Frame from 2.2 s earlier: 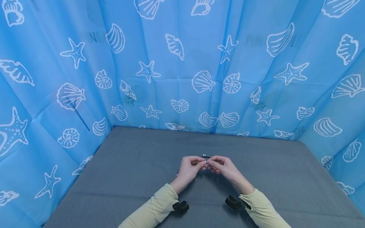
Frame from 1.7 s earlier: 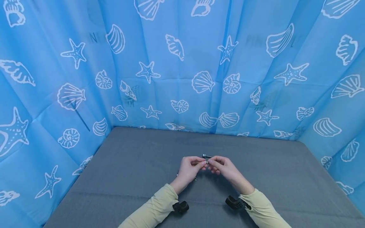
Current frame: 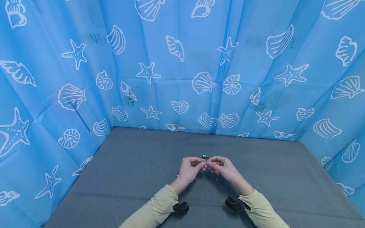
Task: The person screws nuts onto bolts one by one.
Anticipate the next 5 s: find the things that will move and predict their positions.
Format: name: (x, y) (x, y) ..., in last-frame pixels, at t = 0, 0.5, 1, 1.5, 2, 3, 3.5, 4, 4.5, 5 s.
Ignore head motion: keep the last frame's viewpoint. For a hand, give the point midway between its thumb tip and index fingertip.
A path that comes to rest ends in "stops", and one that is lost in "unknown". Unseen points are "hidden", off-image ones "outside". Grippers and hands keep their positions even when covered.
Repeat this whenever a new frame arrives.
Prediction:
left hand: (210, 162) (210, 162) (211, 163) (211, 163) (210, 163) (212, 161) (211, 160) (210, 161) (209, 158) (193, 155)

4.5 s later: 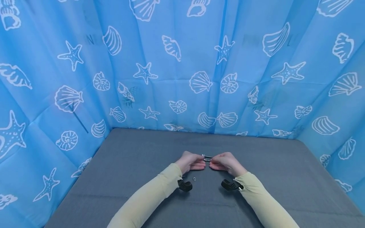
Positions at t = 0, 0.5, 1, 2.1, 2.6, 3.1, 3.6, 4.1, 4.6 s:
thin silver hex bolt: (184, 177) (184, 177) (184, 177) (180, 177) (180, 177) (183, 174) (196, 167) (200, 164) (201, 164)
small silver hex nut: (194, 179) (194, 179) (194, 179) (194, 179) (194, 178) (200, 169) (204, 166) (205, 162) (205, 162)
left hand: (207, 157) (191, 155) (182, 163) (180, 177) (181, 178) (184, 174) (196, 167) (201, 164) (201, 164)
right hand: (215, 160) (208, 163) (202, 169) (198, 180) (199, 178) (204, 169) (207, 164) (209, 162) (209, 162)

